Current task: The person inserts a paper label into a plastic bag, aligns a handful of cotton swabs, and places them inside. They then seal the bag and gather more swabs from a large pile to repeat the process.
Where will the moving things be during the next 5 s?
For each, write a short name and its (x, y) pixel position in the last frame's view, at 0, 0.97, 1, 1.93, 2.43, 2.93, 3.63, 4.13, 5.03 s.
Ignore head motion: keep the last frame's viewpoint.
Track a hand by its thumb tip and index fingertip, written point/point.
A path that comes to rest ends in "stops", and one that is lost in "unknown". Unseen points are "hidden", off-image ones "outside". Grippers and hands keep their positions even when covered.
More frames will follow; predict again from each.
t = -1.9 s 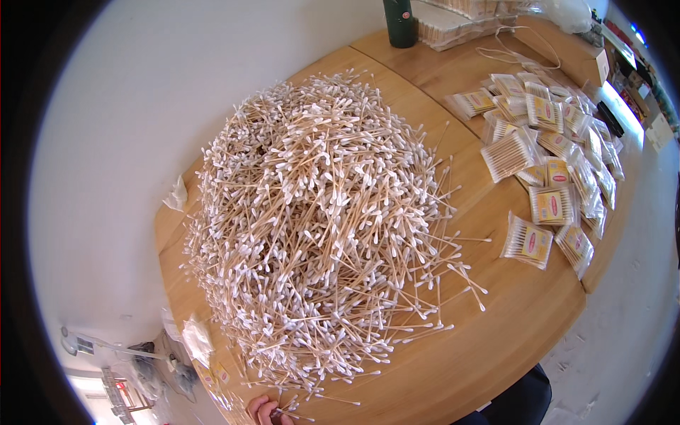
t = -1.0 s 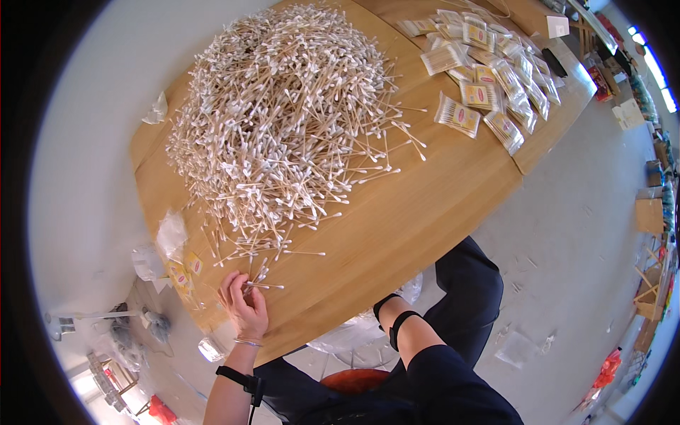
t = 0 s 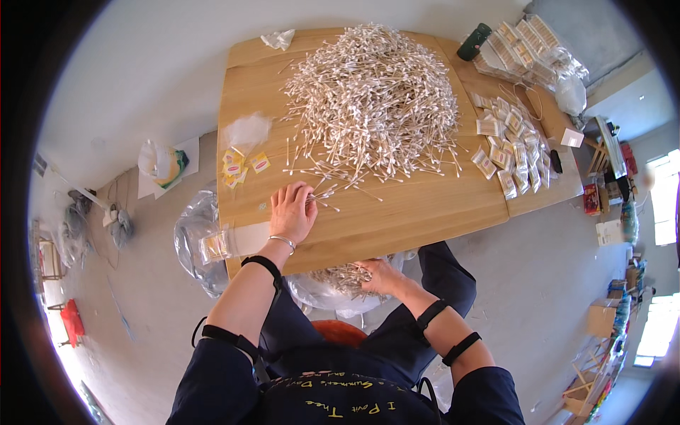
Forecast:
handful of cotton swabs: (345, 278) (413, 34) (414, 33) (394, 27) (427, 61) hidden hidden hidden hidden
small clear bag with yellow label: hidden hidden hidden hidden hidden (411, 90) (414, 94) (423, 66) (403, 104)
right hand: (361, 285)/(353, 264) (429, 32)/(420, 22) (432, 28)/(425, 18) (405, 6)/(405, 5) (450, 45)/(448, 47) (411, 109)/(406, 101) (410, 104)/(421, 86) (423, 67)/(432, 48) (409, 106)/(408, 89)

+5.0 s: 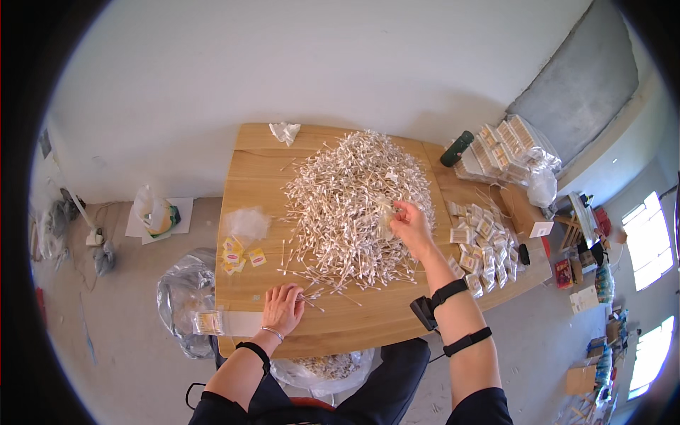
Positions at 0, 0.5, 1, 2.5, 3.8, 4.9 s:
small clear bag with yellow label: (387, 219) (365, 229) (415, 248) hidden (341, 367) (348, 368)
left hand: (301, 303)/(299, 290) (364, 252)/(359, 218) (349, 213)/(335, 176) (297, 338)/(289, 305) (309, 323)/(302, 292) (345, 371)/(348, 368)
right hand: (392, 222)/(392, 205) (373, 238)/(368, 228) (416, 260)/(416, 255) (376, 271)/(382, 265) (336, 363)/(339, 359) (348, 359)/(347, 356)

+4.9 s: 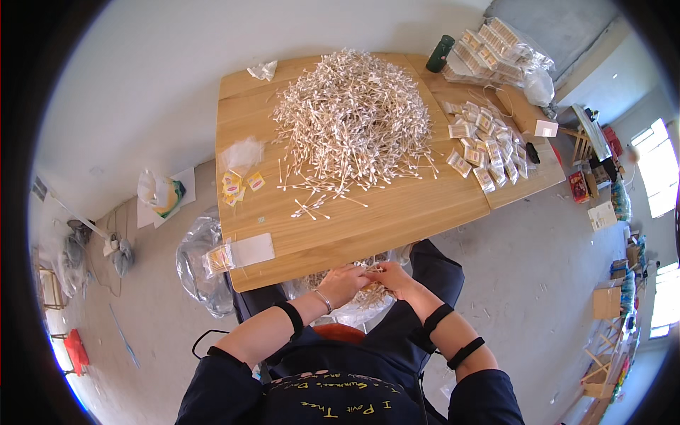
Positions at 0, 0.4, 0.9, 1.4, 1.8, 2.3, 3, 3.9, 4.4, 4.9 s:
handful of cotton swabs: hidden hidden hidden (363, 282) (364, 284) (360, 283) (367, 281) (380, 229) (391, 31) (409, 67)
left hand: (364, 286)/(367, 283) (363, 283)/(368, 282) (364, 282)/(361, 278) (347, 278)/(344, 277) (339, 292)/(335, 289) (334, 289)/(329, 289) (325, 256)/(323, 256) (310, 213)/(301, 188) (344, 206)/(338, 185) unknown
right hand: (366, 275)/(366, 273) (367, 273)/(367, 274) (365, 271)/(364, 272) (371, 271)/(371, 270) (370, 274)/(370, 273) (362, 277)/(363, 275) (366, 275)/(364, 274) (380, 216)/(372, 215) (410, 13)/(406, 15) (408, 60)/(405, 54)

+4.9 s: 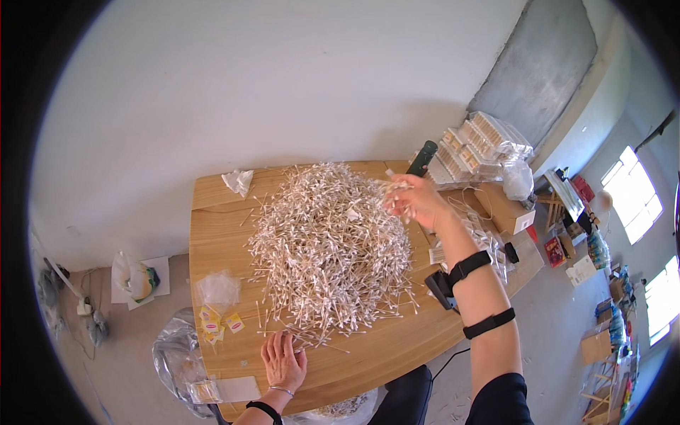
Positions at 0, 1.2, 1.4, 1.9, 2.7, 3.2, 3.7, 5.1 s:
right hand: (395, 194)/(391, 182) (345, 186)/(349, 177) (338, 173)/(351, 166) (334, 186)/(340, 175) (370, 189)/(374, 171) (382, 245)/(370, 225) (363, 225)/(364, 225) (345, 288)/(376, 259)

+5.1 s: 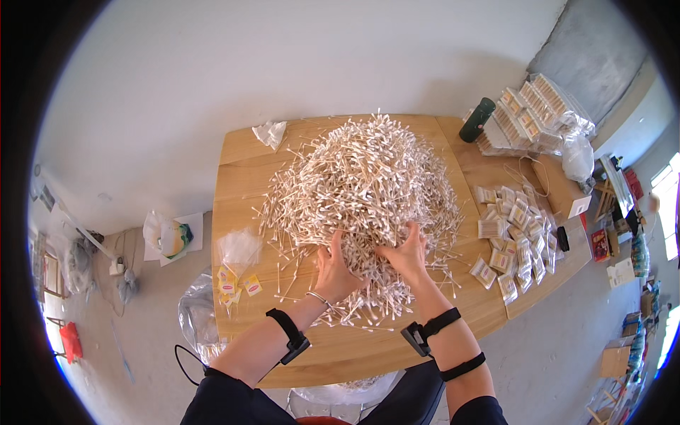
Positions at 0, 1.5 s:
left hand: (366, 284)/(337, 231) (309, 347)/(302, 294)
right hand: (377, 254)/(415, 224) (382, 343)/(398, 294)

